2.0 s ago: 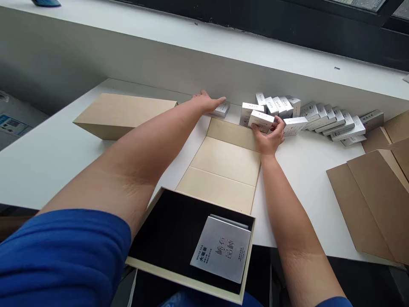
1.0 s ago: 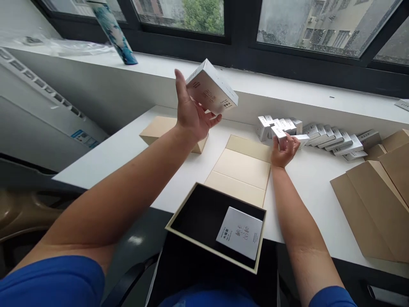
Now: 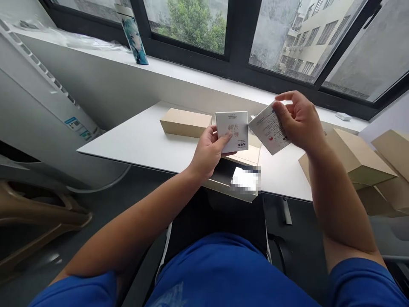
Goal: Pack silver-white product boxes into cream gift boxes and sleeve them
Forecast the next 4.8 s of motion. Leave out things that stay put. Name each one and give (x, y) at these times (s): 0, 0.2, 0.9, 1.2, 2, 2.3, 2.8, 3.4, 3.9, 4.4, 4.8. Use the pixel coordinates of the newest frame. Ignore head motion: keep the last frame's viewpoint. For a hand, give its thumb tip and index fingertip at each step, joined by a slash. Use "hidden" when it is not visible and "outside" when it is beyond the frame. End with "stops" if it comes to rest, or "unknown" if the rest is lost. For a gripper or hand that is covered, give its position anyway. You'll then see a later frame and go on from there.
cream gift box with hinged lid: (235, 173) (235, 173) (235, 173) (229, 177) (233, 170) (238, 172) (232, 173) (234, 168) (230, 167) stops
silver-white product box: (232, 131) (231, 133) (213, 131) (212, 146) (219, 173) hidden hidden hidden hidden hidden hidden
silver-white product box: (271, 128) (251, 122) (227, 132) (224, 143) (219, 169) (227, 173) (221, 168) (220, 169) stops
left hand: (233, 130)/(226, 127) (236, 130)/(231, 130) (218, 138)/(212, 142) (198, 150)/(200, 152) (210, 171)/(203, 154) (232, 177)/(234, 168) (223, 168)/(224, 164) (222, 170)/(224, 166) (222, 175)/(224, 172) (224, 173)/(225, 173) (226, 172)/(228, 171)
right hand: (272, 101)/(273, 103) (251, 118)/(264, 101) unknown

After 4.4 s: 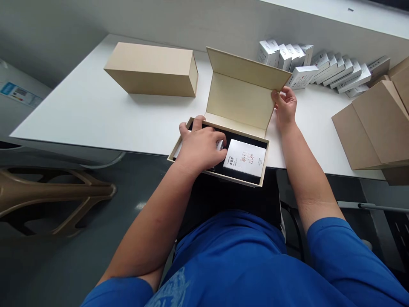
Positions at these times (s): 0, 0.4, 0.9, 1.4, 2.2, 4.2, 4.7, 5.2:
cream gift box with hinged lid: (231, 136) (233, 136) (233, 136) (234, 129) (237, 145) (141, 37) stops
silver-white product box: (217, 146) (220, 146) (209, 151) (207, 139) hidden hidden hidden hidden
left hand: (224, 150)/(225, 149) (227, 149)/(229, 144) (218, 139)/(210, 133) (209, 157)/(186, 126) (192, 172)/(178, 135) (208, 98)/(186, 48) (223, 117)/(221, 111) (226, 120)/(222, 107)
right hand: (276, 86)/(271, 86) (269, 106)/(253, 103) (262, 121)/(250, 114) (285, 99)/(262, 96) (287, 107)/(241, 109) (275, 80)/(254, 96) (350, 86)/(332, 93) outside

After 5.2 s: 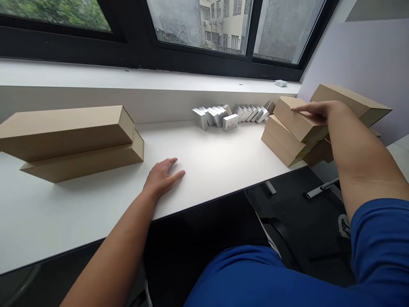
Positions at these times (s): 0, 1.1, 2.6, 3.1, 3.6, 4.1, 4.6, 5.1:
cream gift box with hinged lid: (302, 119) (193, 157) (192, 157) (190, 160) (189, 162) (189, 159) (185, 153) (199, 167)
left hand: (183, 170)/(177, 161) (176, 166)/(163, 172) (174, 168)/(162, 176) (150, 157)/(156, 172) (166, 153)/(170, 160) (168, 159)/(168, 149) (147, 148)/(169, 148) (158, 153)/(165, 159)
right hand: (290, 112)/(297, 112) (196, 167)/(192, 138) (197, 140)/(207, 145) (191, 140)/(203, 144) (185, 144)/(202, 147) (194, 136)/(210, 131) (199, 116)/(211, 119) (266, 132)/(246, 135)

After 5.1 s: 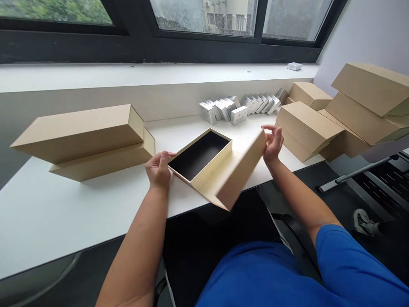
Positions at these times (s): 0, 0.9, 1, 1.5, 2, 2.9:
pair of silver-white product boxes: (208, 112) (208, 112) (208, 112) (210, 110) (187, 113) (203, 125)
left hand: (168, 152)/(176, 157) (164, 136)/(165, 144) (174, 137)/(171, 143) (182, 141)/(181, 143) (183, 140)/(183, 144) (184, 140)/(187, 145)
right hand: (281, 126)/(257, 129) (246, 142)/(242, 135) (236, 131)/(233, 128) (207, 114)/(211, 102) (200, 115)/(196, 113) (204, 119)/(211, 116)

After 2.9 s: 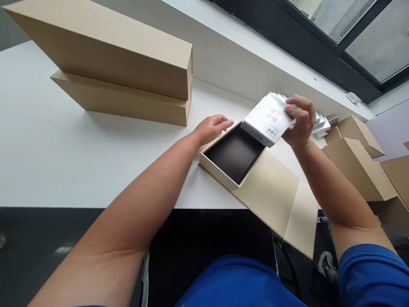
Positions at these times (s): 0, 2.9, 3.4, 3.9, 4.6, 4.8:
pair of silver-white product boxes: (268, 119) (242, 143) (248, 145) stops
pair of silver-white product boxes: (276, 106) (276, 106) (275, 106) (268, 110) (252, 118) (248, 116)
left hand: (235, 123)/(228, 128) (237, 150)/(242, 118) (235, 122)/(233, 123) (238, 122)/(235, 128) (246, 151)/(239, 105) (248, 148)/(238, 105)
right hand: (272, 114)/(275, 112) (242, 158)/(234, 134) (271, 106)/(281, 98) unknown

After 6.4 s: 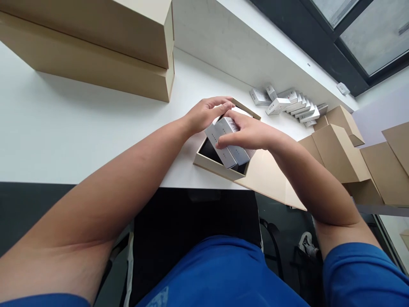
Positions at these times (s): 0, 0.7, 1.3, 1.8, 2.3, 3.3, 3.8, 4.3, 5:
cream gift box with hinged lid: (230, 151) (244, 149) (245, 149) (245, 150) (246, 151) (251, 154) (249, 151) (248, 152) (252, 158)
pair of silver-white product boxes: (242, 115) (242, 115) (247, 127) (250, 128) (253, 130) stops
pair of silver-white product boxes: (227, 142) (250, 151) (274, 145) (249, 141) (254, 156) (261, 167) (260, 162) (254, 153) (264, 176)
left hand: (234, 105)/(233, 112) (239, 115)/(228, 139) (245, 128)/(240, 137) (236, 116)/(232, 121) (237, 114)/(232, 123) (250, 130)/(241, 136) (242, 120)/(240, 122) (240, 118)/(238, 121) (243, 123)/(237, 128)
right hand: (215, 145)/(216, 127) (237, 152)/(243, 140) (257, 145)/(264, 130) (235, 138)/(243, 123) (242, 154)/(249, 140) (244, 166)/(250, 164) (246, 160)/(239, 152) (249, 146)/(247, 132) (245, 166)/(261, 168)

